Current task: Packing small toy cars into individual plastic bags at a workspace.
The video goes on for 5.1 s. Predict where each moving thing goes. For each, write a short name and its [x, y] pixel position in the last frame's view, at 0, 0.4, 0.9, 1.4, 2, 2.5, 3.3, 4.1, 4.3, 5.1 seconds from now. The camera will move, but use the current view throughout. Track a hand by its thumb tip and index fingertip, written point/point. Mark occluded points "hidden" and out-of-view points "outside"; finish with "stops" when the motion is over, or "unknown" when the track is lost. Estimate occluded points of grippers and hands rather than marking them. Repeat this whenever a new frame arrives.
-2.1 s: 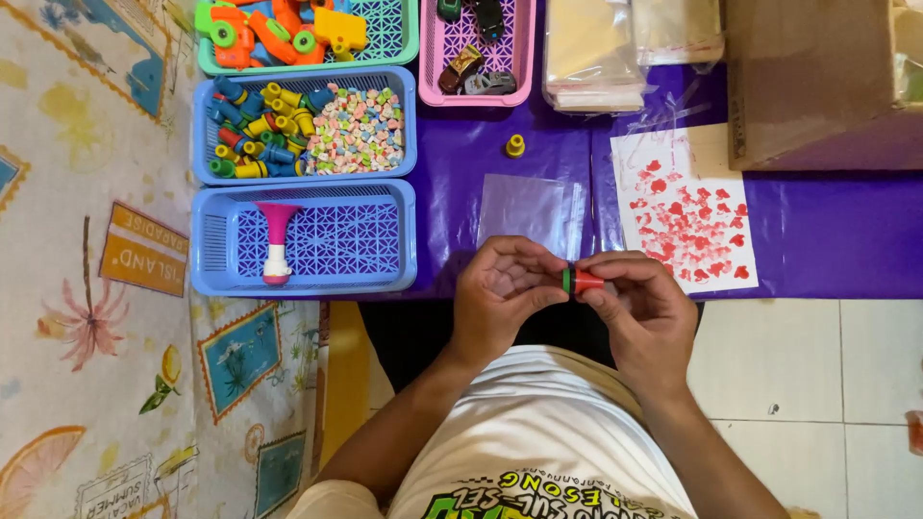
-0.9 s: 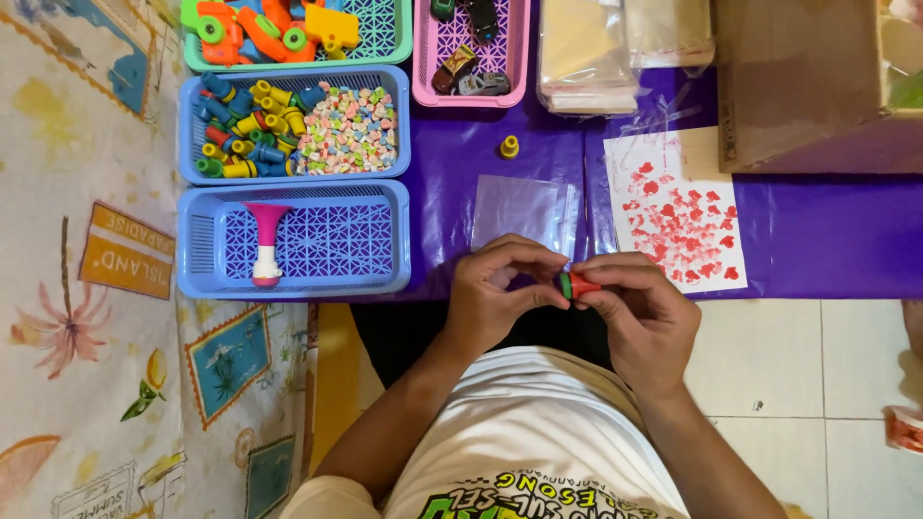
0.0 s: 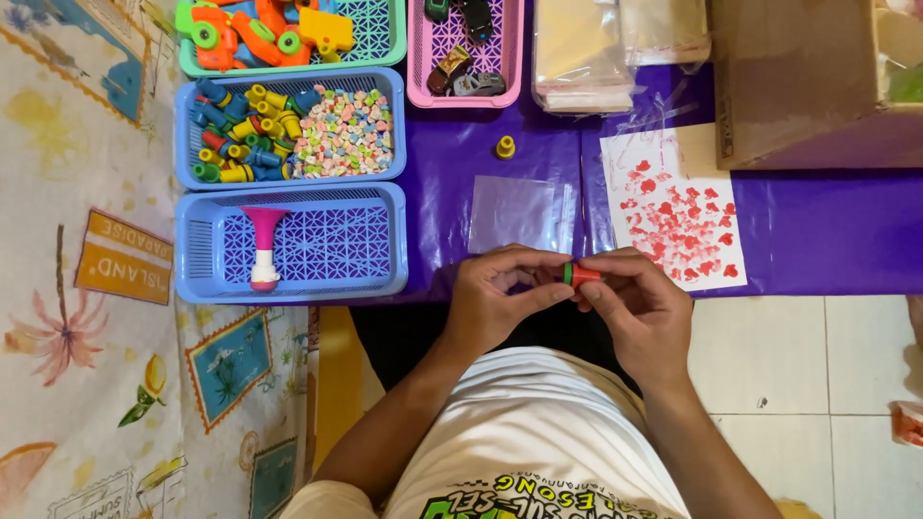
right hand: [587, 283]/[588, 260] [585, 282]/[585, 260] [583, 281]/[582, 260] [587, 276]/[577, 266] [592, 277]/[582, 257] [576, 281]/[582, 261] [570, 282]/[581, 254] [567, 289]/[585, 265] [583, 285]/[595, 267] [564, 289]/[576, 275]

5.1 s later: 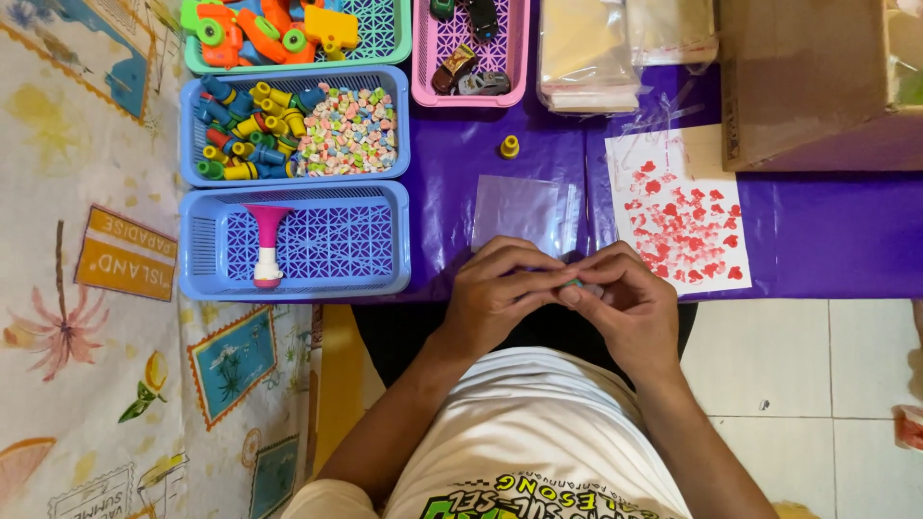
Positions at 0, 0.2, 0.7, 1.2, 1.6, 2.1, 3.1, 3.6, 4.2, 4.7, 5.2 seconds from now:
red toy stamp with green cap: [574, 281] [565, 288] [567, 291] [570, 278] [573, 271] [572, 271] [566, 269] [564, 275] [570, 273] [584, 259] [604, 249]
left hand: [567, 287]/[574, 273] [566, 288]/[571, 270] [567, 293]/[569, 273] [562, 284]/[566, 258] [567, 289]/[562, 254] [567, 291]/[563, 253] [565, 285]/[556, 248] [569, 290]/[564, 257] [567, 292]/[564, 256] [567, 255]/[563, 229] [529, 157]/[523, 134]
right hand: [568, 290]/[581, 276] [574, 280]/[576, 279] [567, 281]/[575, 282] [587, 270]/[587, 259] [583, 284]/[590, 277] [578, 280]/[578, 260] [583, 278]/[584, 243] [575, 281]/[574, 263] [573, 279]/[579, 261] [591, 264]/[601, 243] [607, 260]/[619, 226]

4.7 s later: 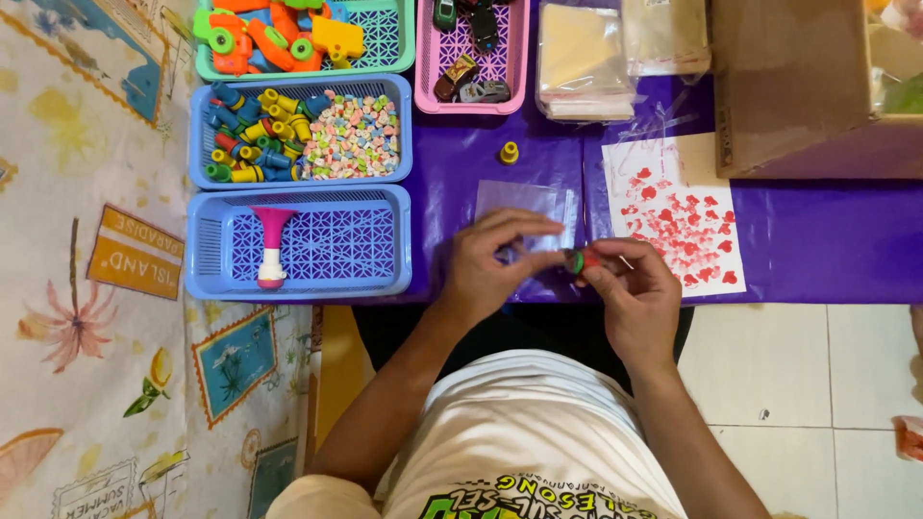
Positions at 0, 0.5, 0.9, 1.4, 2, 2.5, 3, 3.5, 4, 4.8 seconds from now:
red toy stamp with green cap: [581, 261] [601, 251] [586, 241] [569, 245] [600, 235] [595, 242] [577, 248] [567, 254] [554, 246] [531, 232]
yellow toy stamp: [509, 151] [517, 153] [568, 225] [563, 226] [602, 216] [597, 217] [573, 233] [549, 220] [539, 231] [522, 252]
small clear plastic bag: [526, 221] [526, 221] [526, 221] [526, 221] [541, 227] [546, 229] [544, 242] [542, 247] [543, 240] [530, 235]
left hand: [565, 256]/[560, 231] [529, 162]/[522, 140] [571, 226]/[576, 198] [574, 238]/[566, 209] [545, 215]/[547, 192] [550, 237]/[546, 221] [559, 244]/[564, 225] [558, 244]/[559, 226] [535, 226]/[529, 207] [520, 232]/[510, 196]
right hand: [588, 266]/[598, 246] [604, 262]/[615, 229] [585, 248]/[600, 223] [566, 255]/[581, 226] [597, 233]/[608, 213] [598, 237]/[603, 218] [569, 250]/[574, 230] [563, 233]/[555, 220] [560, 223]/[555, 210] [570, 231]/[572, 221]

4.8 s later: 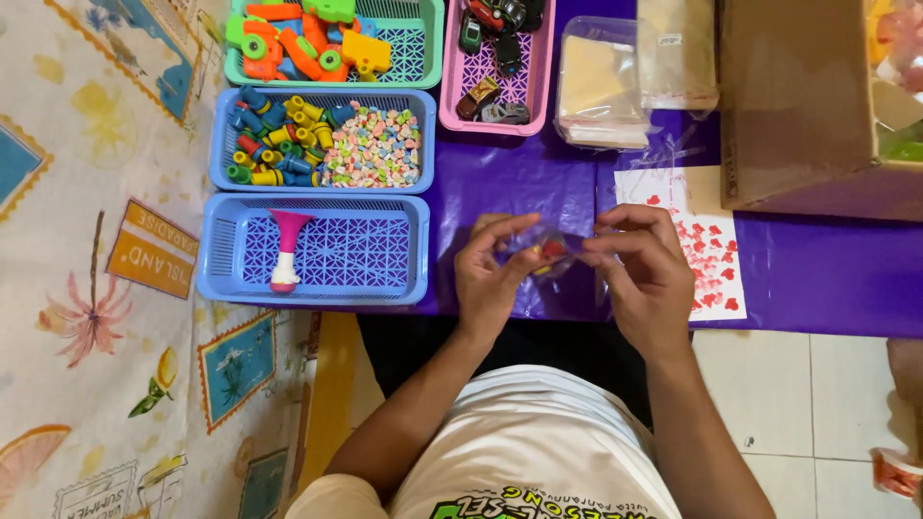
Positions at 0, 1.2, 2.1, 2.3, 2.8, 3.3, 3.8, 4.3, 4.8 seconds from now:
red toy stamp with green cap: [551, 249] [564, 263] [555, 251] [564, 254] [559, 265] [553, 284] [542, 284] [540, 292] [529, 271]
yellow toy stamp: [542, 268] [565, 279] [570, 261] [575, 265] [564, 280] [560, 297] [547, 297] [547, 305] [535, 286]
small clear plastic bag: [548, 252] [552, 241] [561, 234] [563, 231] [571, 248] [564, 262] [554, 264] [551, 270] [541, 256]
left hand: [542, 249]/[531, 214] [558, 261]/[554, 215] [545, 240]/[554, 212] [541, 238]/[554, 207] [553, 254]/[557, 225] [535, 242]/[543, 229] [525, 237]/[532, 230] [525, 240]/[524, 233] [512, 227]/[510, 187]
right hand: [589, 250]/[592, 240] [566, 288]/[576, 241] [592, 247]/[592, 245] [605, 250]/[597, 247] [604, 249]/[601, 243] [602, 244]/[600, 240] [594, 258]/[595, 251] [591, 259]/[593, 251] [599, 234]/[608, 199]

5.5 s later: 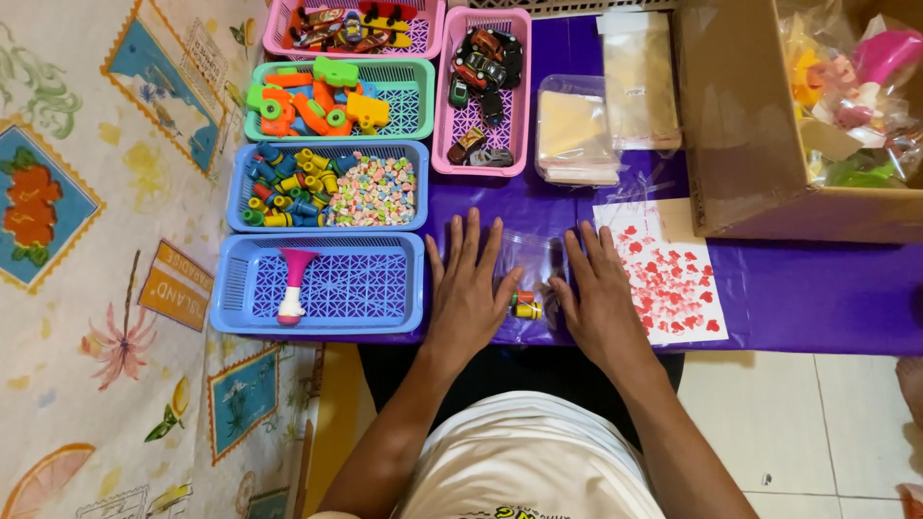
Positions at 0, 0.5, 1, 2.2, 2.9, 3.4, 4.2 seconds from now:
left hand: [521, 270]/[499, 221] [599, 510]/[626, 459] unknown
right hand: [550, 278]/[565, 233] [548, 285]/[564, 248] [550, 281]/[563, 245] [560, 262]/[566, 232] [536, 258]/[529, 248] [518, 256]/[512, 250] [533, 255]/[531, 251]

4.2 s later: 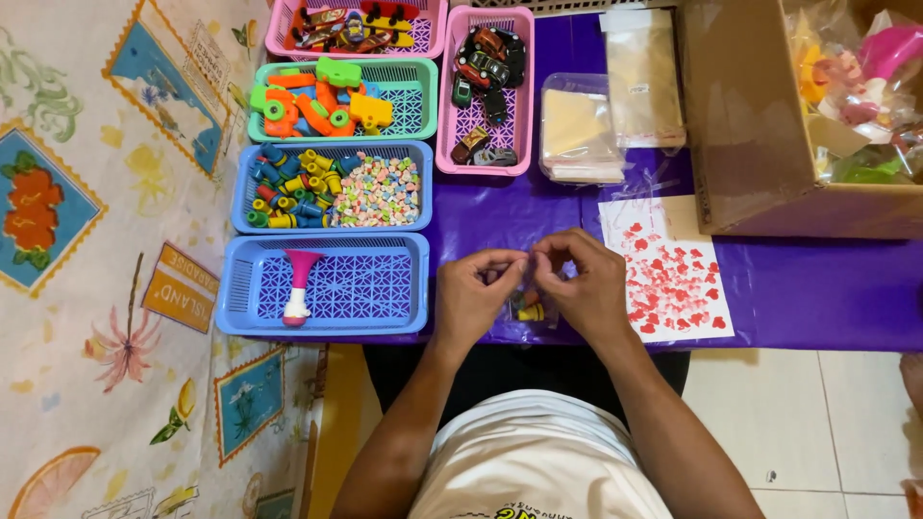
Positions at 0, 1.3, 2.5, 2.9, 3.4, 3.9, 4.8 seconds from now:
red toy stamp with green cap: [528, 298] [522, 300] [524, 292] [520, 304] [520, 282] [517, 275] [539, 294]
yellow toy stamp: [531, 313] [521, 316] [522, 305] [513, 318] [521, 294] [519, 289] [541, 309]
small clear plastic bag: [531, 293] [525, 295] [523, 290] [523, 295] [527, 277] [526, 265] [540, 283]
thin clear peel-off strip: hidden hidden hidden hidden [554, 246] [637, 218] hidden
left hand: [525, 265]/[529, 252] [528, 263]/[529, 254] [527, 272]/[524, 256] [528, 271]/[525, 259] [504, 253]/[503, 246] [489, 237]/[489, 235] [505, 247]/[505, 240]
right hand: [539, 255]/[537, 252] [540, 255]/[539, 254] [532, 256]/[526, 252] [534, 256]/[534, 254] [584, 231]/[585, 231] [662, 206]/[663, 207] [571, 264]/[570, 253]

